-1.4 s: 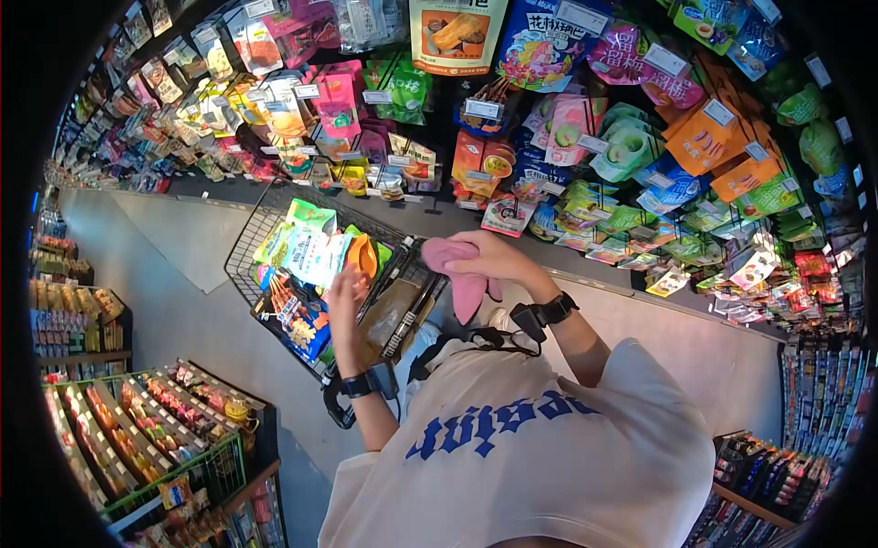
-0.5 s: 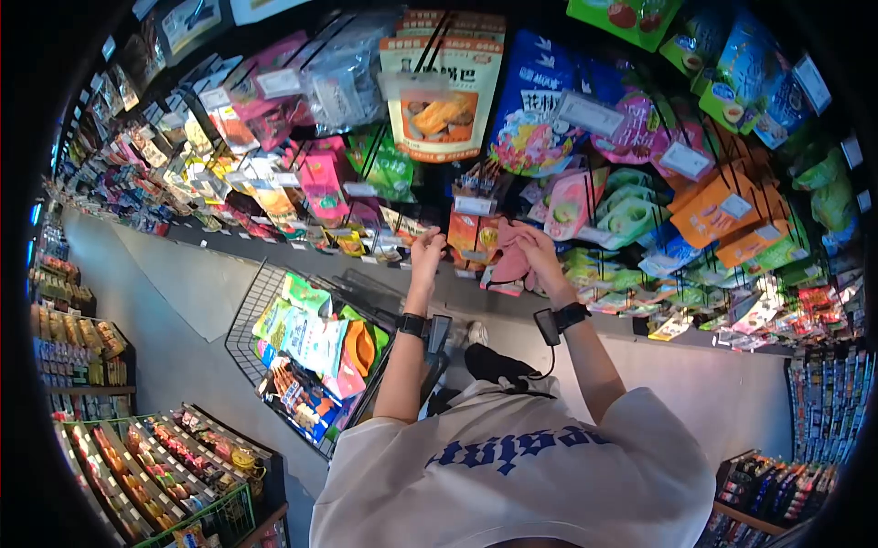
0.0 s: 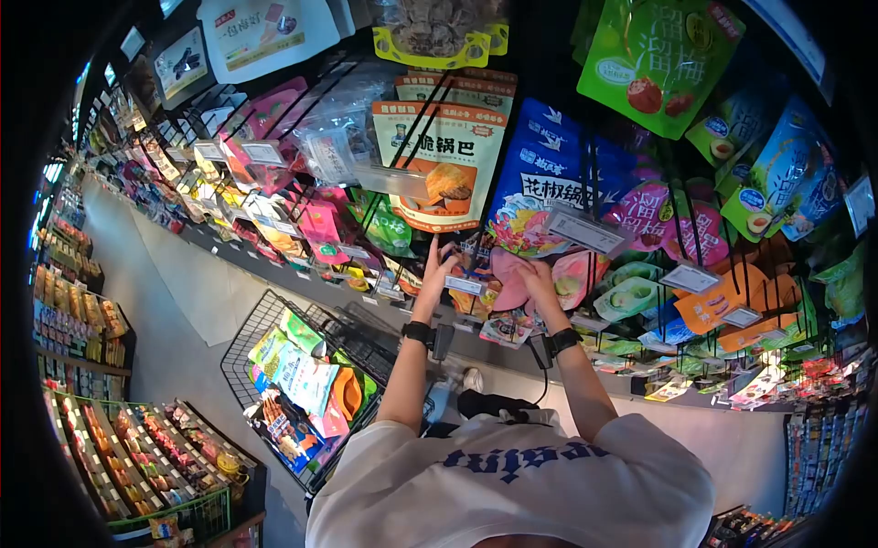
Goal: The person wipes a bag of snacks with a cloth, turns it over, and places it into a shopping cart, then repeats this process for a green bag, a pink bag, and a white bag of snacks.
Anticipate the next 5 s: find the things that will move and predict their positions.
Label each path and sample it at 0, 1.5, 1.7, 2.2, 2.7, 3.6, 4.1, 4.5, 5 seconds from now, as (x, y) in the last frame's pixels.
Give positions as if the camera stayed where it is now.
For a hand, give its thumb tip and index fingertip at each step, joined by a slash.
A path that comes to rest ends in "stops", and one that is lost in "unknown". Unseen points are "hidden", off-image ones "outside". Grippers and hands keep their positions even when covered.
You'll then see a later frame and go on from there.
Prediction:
pink and grey cloth: (512, 281) (403, 491) (405, 497) (461, 479) (552, 508) (545, 466) (494, 492) (503, 499) (522, 475)
black and blue snack bag: (466, 255) (443, 383) (448, 383) (519, 445) (508, 415) (481, 415) (508, 420) (534, 416) (525, 434)
left hand: (454, 256)/(435, 234) (401, 472)/(429, 428) (372, 434)/(427, 409) (442, 465)/(481, 438) (459, 434)/(493, 429) (429, 451)/(471, 433) (466, 466)/(496, 451) (502, 464)/(511, 442) (517, 477)/(523, 456)
right hand: (521, 269)/(515, 261) (418, 478)/(392, 456) (424, 493)/(409, 453) (492, 480)/(506, 444) (577, 515)/(650, 528) (504, 494)/(551, 467) (515, 501)/(507, 501) (522, 509)/(506, 502) (542, 481)/(538, 473)

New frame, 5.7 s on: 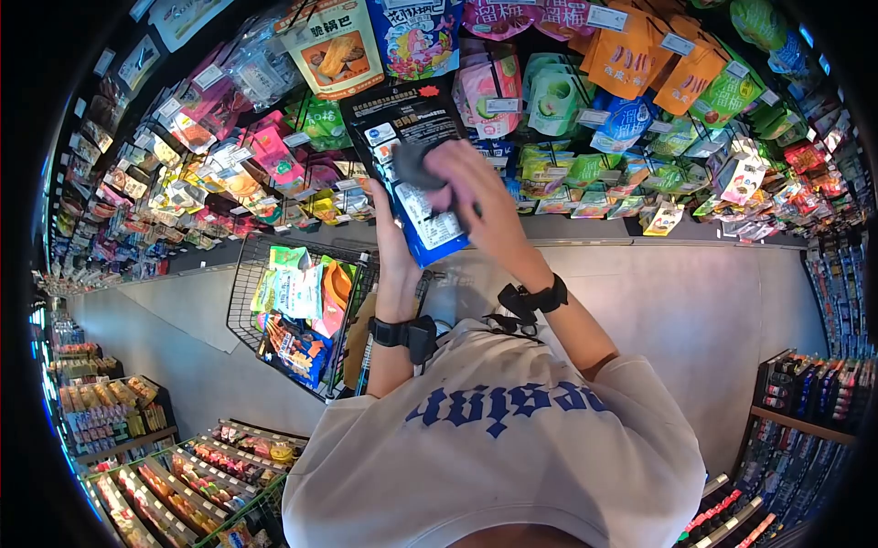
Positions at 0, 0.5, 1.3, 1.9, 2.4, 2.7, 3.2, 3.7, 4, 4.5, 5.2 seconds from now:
pink and grey cloth: (425, 171) (457, 167) (502, 222) (477, 243) (493, 173) (445, 172) (449, 184) (440, 188) (417, 207) (436, 189) (347, 291)
black and blue snack bag: (418, 171) (389, 163) (442, 131) (442, 135) (434, 145) (450, 173) (460, 202) (409, 168) (365, 197) (376, 202) (296, 233)
left hand: (373, 183)/(418, 165) (350, 186)/(381, 163) (419, 184)/(384, 169) (466, 201)/(403, 151) (481, 215)/(406, 151) (482, 217)/(436, 155) (482, 267)/(473, 215) (403, 198)/(409, 180) (341, 218)/(365, 195) (351, 253)/(357, 241) (270, 290)/(274, 283)
right hand: (451, 204)/(429, 175) (468, 198)/(459, 163) (492, 174)/(491, 164) (483, 184)/(474, 179) (509, 171)/(471, 168) (482, 190)/(453, 155) (448, 210)/(441, 151) (446, 216)/(448, 169) (417, 227)/(414, 191) (425, 202)/(421, 183) (324, 272)/(324, 260)

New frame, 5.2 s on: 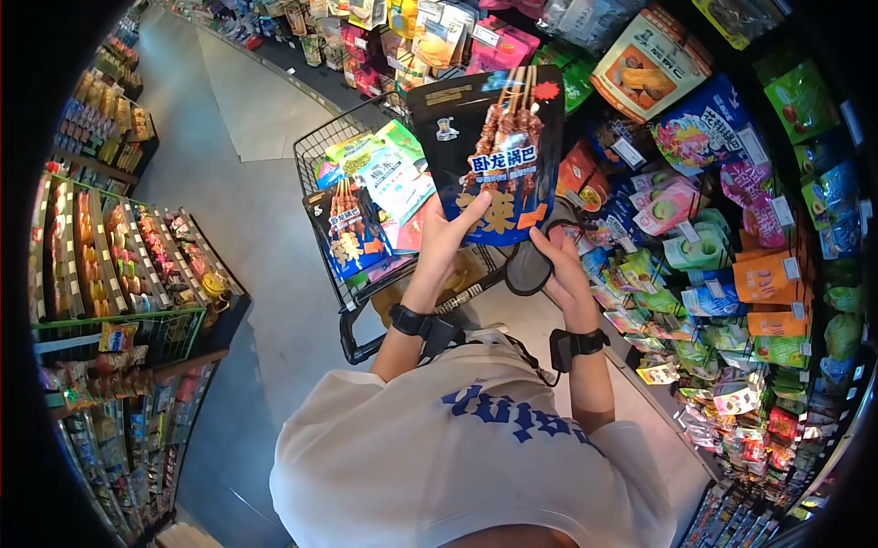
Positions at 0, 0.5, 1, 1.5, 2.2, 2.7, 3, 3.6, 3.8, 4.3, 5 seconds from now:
pink and grey cloth: (532, 263) (506, 252) (496, 256) (546, 224) (582, 270) (622, 329) (629, 350) (639, 349) (633, 320) (583, 291) (570, 271)
black and blue snack bag: (491, 155) (468, 142) (467, 150) (407, 192) (449, 183) stops
left hand: (484, 197)/(483, 191) (462, 174)/(461, 167) (457, 166)/(454, 161) (413, 188)/(424, 186) (563, 282)/(574, 265) (603, 326)/(605, 312) (613, 332)/(615, 308) (612, 321)/(634, 314) (617, 311)/(627, 287) (517, 198)/(524, 178) (445, 177)/(419, 174)
right hand: (535, 232)/(529, 217) (517, 216)/(506, 208) (499, 231)/(485, 223) (530, 229)/(531, 225) (588, 285)/(592, 265) (646, 336)/(646, 320) (661, 362)/(660, 346) (659, 360)/(656, 348) (650, 327)/(646, 323) (597, 286)/(594, 275) (586, 265)/(586, 253)

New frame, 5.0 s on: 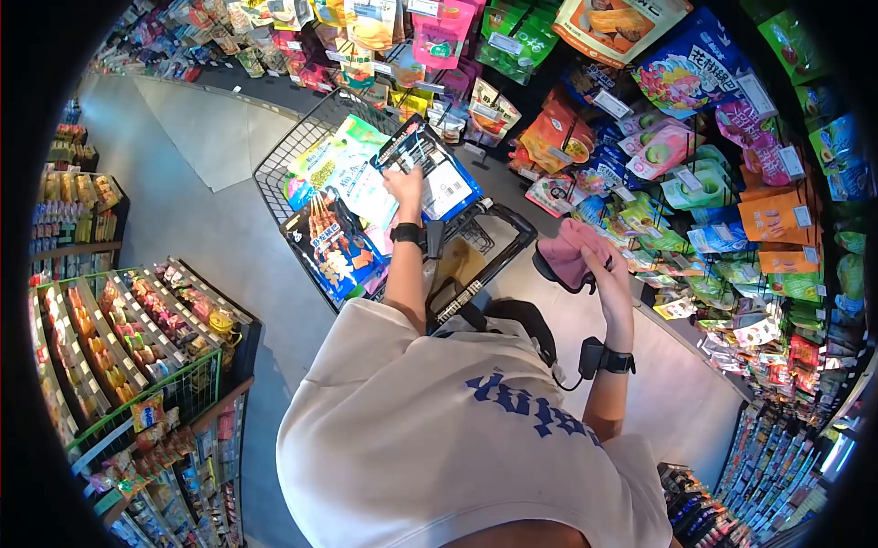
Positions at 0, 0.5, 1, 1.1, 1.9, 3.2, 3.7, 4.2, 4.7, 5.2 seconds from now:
pink and grey cloth: (571, 255) (510, 138) (435, 149) (434, 151) (465, 149) (484, 173) (423, 173) (468, 133) (532, 78) (532, 60)
black and blue snack bag: (429, 171) (424, 173) (416, 175) (416, 176) (411, 183) (218, 131) stops
black wire shopping cart: (381, 212) (381, 212) (381, 212) (381, 212) (381, 212) (381, 212) (314, 192) (270, 191) (244, 173) (236, 154)
left hand: (418, 167)/(389, 169) (411, 185)/(402, 184) (444, 175)/(410, 170) (441, 176)/(407, 170) (444, 176)/(414, 177) (294, 260)/(290, 262) (300, 277)/(303, 282) (304, 217)/(292, 213) (303, 177)/(283, 155) (345, 82)/(337, 77)
right hand: (588, 248)/(585, 232) (517, 132)/(508, 123) (429, 143)/(433, 136) (425, 144)/(431, 136) (456, 128)/(453, 136) (468, 155)/(468, 163) (407, 179)/(406, 165) (463, 133)/(457, 117) (528, 79)/(537, 67) (530, 61)/(533, 52)

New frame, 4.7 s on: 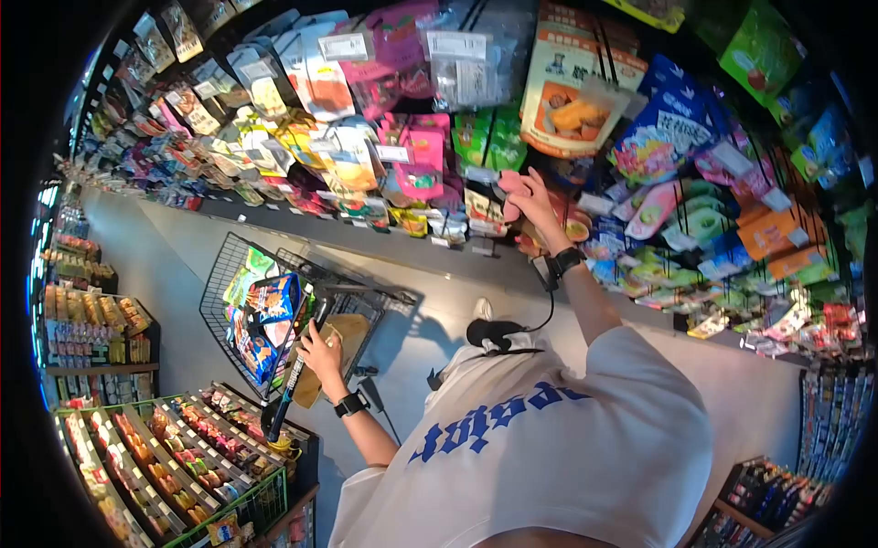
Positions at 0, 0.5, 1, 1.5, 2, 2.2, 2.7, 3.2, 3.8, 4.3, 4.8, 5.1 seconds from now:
pink and grey cloth: (513, 193) (509, 173) (463, 235) (364, 238) (363, 242) (374, 225) (388, 263) (440, 319) (439, 315) (439, 311) (382, 317) (374, 316)
green plum snack bag: (487, 141) (485, 149) (429, 239) (399, 213) (407, 218) (435, 225) (413, 215) (428, 233) (385, 242) (353, 258) (333, 236) (347, 229)
black wire shopping cart: (274, 322) (262, 312) (249, 314) stops
left hand: (334, 337)/(309, 320) (344, 249)/(335, 242) (419, 238)/(424, 222) (352, 209)/(378, 207) (341, 205)/(385, 205) (351, 207)/(401, 197) (346, 219)/(391, 206) (361, 248)/(406, 228) (325, 283)/(349, 249) (276, 278)/(305, 252) (312, 279)/(347, 262) (322, 268)/(348, 253)
right hand: (510, 197)/(515, 179) (507, 176)/(507, 163) (469, 230)/(465, 220) (363, 268)/(353, 230) (367, 271)/(349, 228) (380, 260)/(363, 214) (404, 289)/(374, 253) (452, 332)/(431, 297) (449, 345)/(424, 320) (456, 287)/(436, 275) (396, 331)/(382, 300) (387, 348)/(362, 307)

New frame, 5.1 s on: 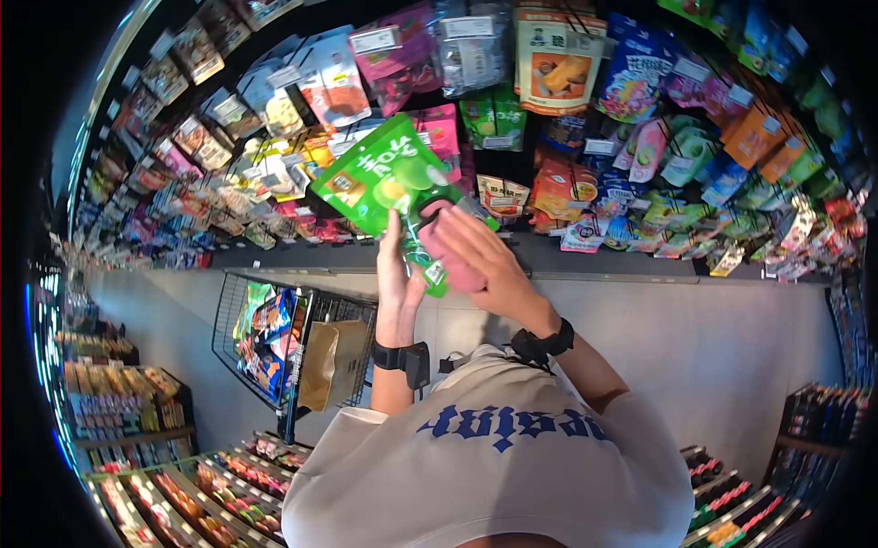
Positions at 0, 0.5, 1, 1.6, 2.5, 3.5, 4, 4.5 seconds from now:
pink and grey cloth: (450, 244) (481, 238) (449, 263) (411, 284) (390, 240) (286, 271) (300, 233) (295, 239)
green plum snack bag: (398, 195) (403, 200) (376, 211) (341, 218) (295, 275) (260, 244) (239, 326) (240, 338)
left hand: (390, 214)/(411, 200) (388, 232)/(402, 206) (348, 248)/(372, 218) (325, 253)/(346, 225) (291, 296)/(299, 274) (251, 263)/(270, 249) (233, 324)/(243, 315) (235, 333)/(233, 340)
right hand: (463, 279)/(440, 231) (475, 265)/(474, 215) (450, 295)/(439, 245) (431, 316)/(397, 274) (388, 250)/(383, 241) (308, 286)/(272, 271) (300, 231)/(304, 237) (292, 236)/(299, 242)

